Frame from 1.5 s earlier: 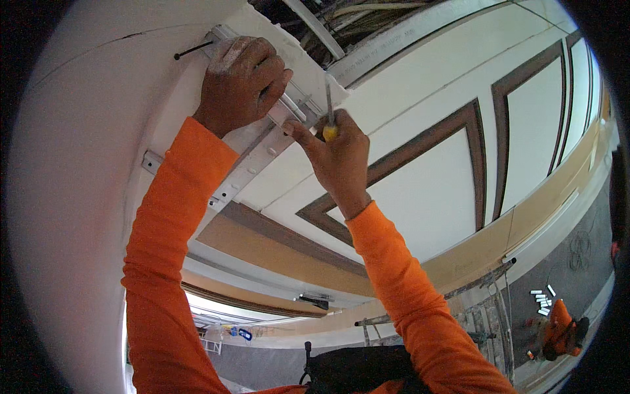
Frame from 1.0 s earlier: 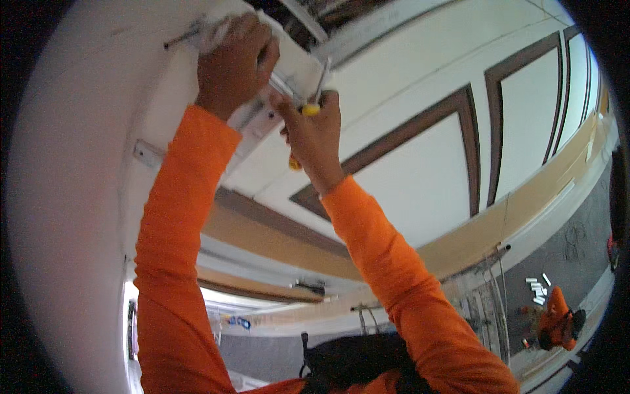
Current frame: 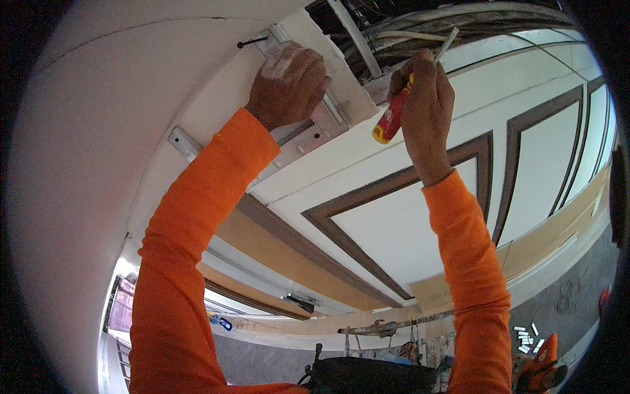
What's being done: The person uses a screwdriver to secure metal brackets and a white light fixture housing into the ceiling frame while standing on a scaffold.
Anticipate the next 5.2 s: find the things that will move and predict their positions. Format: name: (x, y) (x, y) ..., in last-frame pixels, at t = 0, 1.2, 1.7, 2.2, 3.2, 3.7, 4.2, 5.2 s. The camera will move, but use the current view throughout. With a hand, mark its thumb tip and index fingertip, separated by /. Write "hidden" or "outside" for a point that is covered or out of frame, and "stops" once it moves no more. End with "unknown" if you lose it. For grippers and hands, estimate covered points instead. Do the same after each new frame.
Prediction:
red and yellow screwdriver: (412, 82) (354, 9) (370, 11) (446, 97) (371, 175) (377, 160) (382, 148) (352, 137)
left hand: (320, 82)/(318, 68) (302, 111)/(305, 87) (296, 115)/(297, 89) (300, 113)/(302, 87) (306, 111)/(315, 74) (306, 113)/(313, 72) (301, 105)/(315, 75) (296, 115)/(308, 79)
right hand: (423, 54)/(403, 76) outside/(339, 12) outside/(353, 5) (444, 82)/(430, 71) (363, 175)/(362, 180) (373, 161)/(370, 164) (371, 149)/(372, 154) (326, 133)/(340, 122)

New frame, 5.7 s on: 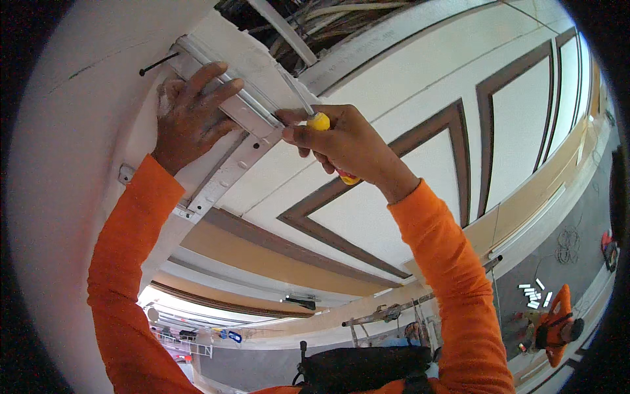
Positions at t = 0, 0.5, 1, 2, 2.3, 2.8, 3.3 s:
red and yellow screwdriver: (318, 122) (344, 123) (321, 128) (319, 123) (310, 121) (311, 109) (362, 97)
left hand: (234, 125)/(238, 83) (261, 155)/(239, 80) (262, 146)/(233, 85) (268, 143)/(238, 85) stops
right hand: (287, 132)/(294, 135) (325, 138)/(347, 119) (307, 143)/(318, 115) (308, 141)/(324, 109) (306, 139)/(318, 105) (312, 133)/(312, 95) (341, 123)/(353, 87)

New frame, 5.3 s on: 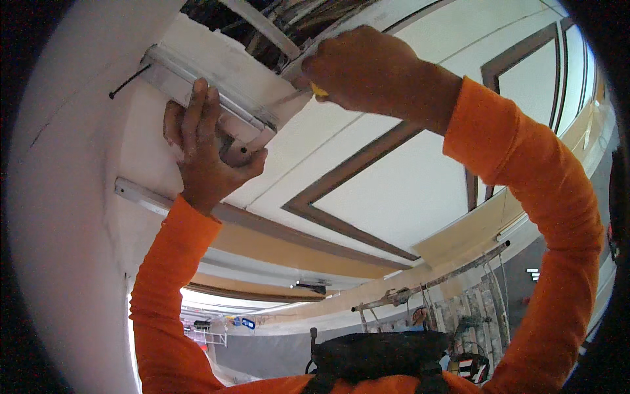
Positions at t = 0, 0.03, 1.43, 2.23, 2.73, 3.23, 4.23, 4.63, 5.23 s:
red and yellow screwdriver: (319, 90) (321, 93) (336, 81) (323, 96) (324, 95) (321, 103) (338, 124) (321, 122) (321, 122)
left hand: (257, 145)/(214, 90) (257, 146)/(212, 91) (256, 145)/(212, 91) (258, 145)/(214, 90) (256, 145)/(211, 89) (255, 146)/(210, 90) (258, 150)/(232, 100) (255, 151)/(228, 103) (255, 156)/(213, 97)
right hand: (331, 90)/(331, 70) (337, 90)/(333, 73) (335, 102)/(335, 76) (334, 108)/(332, 83) (331, 108)/(333, 82) (328, 116)/(330, 89) (338, 143)/(346, 118) (316, 142)/(329, 119) (317, 135)/(329, 113)

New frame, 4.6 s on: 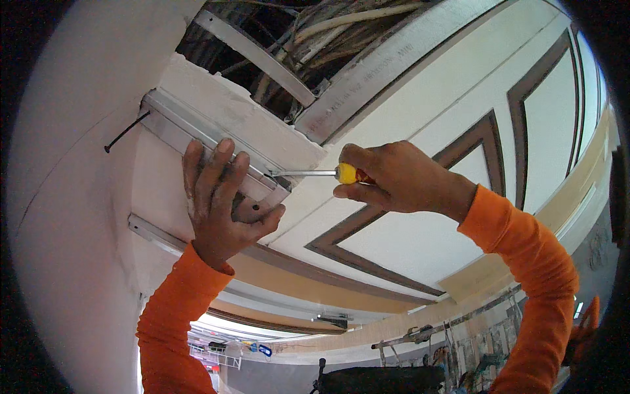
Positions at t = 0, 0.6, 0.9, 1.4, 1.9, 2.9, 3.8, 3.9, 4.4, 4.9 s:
red and yellow screwdriver: (345, 173) (346, 172) (346, 169) (358, 179) (350, 207) (345, 141) (337, 190) (331, 189) (329, 188) (314, 145)
left hand: (276, 203)/(244, 156) (276, 206)/(227, 149) (277, 206)/(223, 144) (280, 205)/(242, 146) (281, 196)/(256, 150) (278, 194)/(268, 155) (278, 192)/(268, 153) (277, 191)/(271, 159) stops
right hand: (340, 197)/(354, 170) (342, 187)/(355, 162) (346, 182)/(354, 157) (349, 202)/(370, 175) (333, 222)/(361, 215) (332, 181)/(347, 137) (336, 207)/(349, 190) (329, 209)/(342, 191) (333, 205)/(343, 187) (323, 155)/(339, 130)

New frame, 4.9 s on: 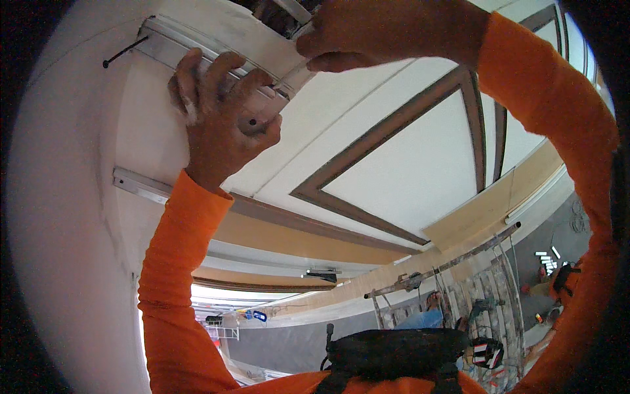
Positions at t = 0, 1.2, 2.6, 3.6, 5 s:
red and yellow screwdriver: (311, 58) (308, 64) (297, 83) (321, 106) (315, 73)
left hand: (268, 113)/(270, 79) (276, 119)/(227, 49) (251, 145)/(220, 95) (247, 140)/(224, 92) (278, 120)/(248, 76)
right hand: (321, 64)/(332, 47) (315, 69)/(322, 48) (306, 81)/(318, 58) (300, 117)/(320, 105) (314, 82)/(334, 65)

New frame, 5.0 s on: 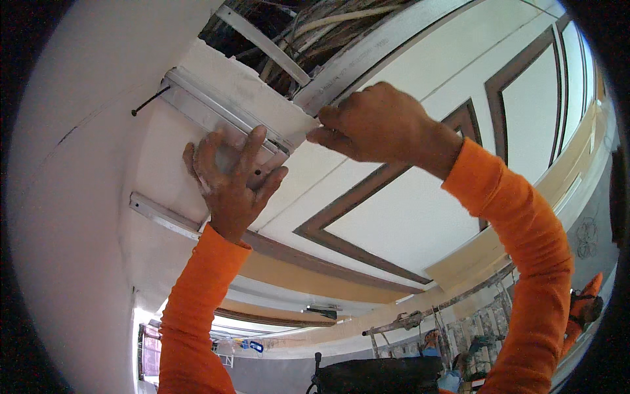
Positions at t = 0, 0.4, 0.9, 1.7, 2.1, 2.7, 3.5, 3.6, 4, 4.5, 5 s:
red and yellow screwdriver: (317, 131) (313, 131) (313, 131) (318, 128) (320, 123) (318, 122) (350, 133) (328, 142) (315, 146) stops
left hand: (285, 170)/(261, 131) (281, 171)/(261, 132) (281, 171)/(259, 131) (285, 173)/(227, 126) (284, 173)/(221, 125) (280, 171)/(219, 128) (278, 168)/(236, 126) (264, 167)/(240, 128) (248, 152)/(242, 113) (253, 156)/(243, 115) (255, 149)/(227, 101)
right hand: (316, 141)/(335, 123) (315, 141)/(334, 125) (314, 140)/(334, 124) (332, 118)/(334, 113) (337, 131)/(335, 117) (335, 118)/(333, 106) (323, 147)/(331, 123) (296, 150)/(306, 131) (287, 152)/(293, 141) (284, 150)/(294, 142) (283, 144)/(290, 137)

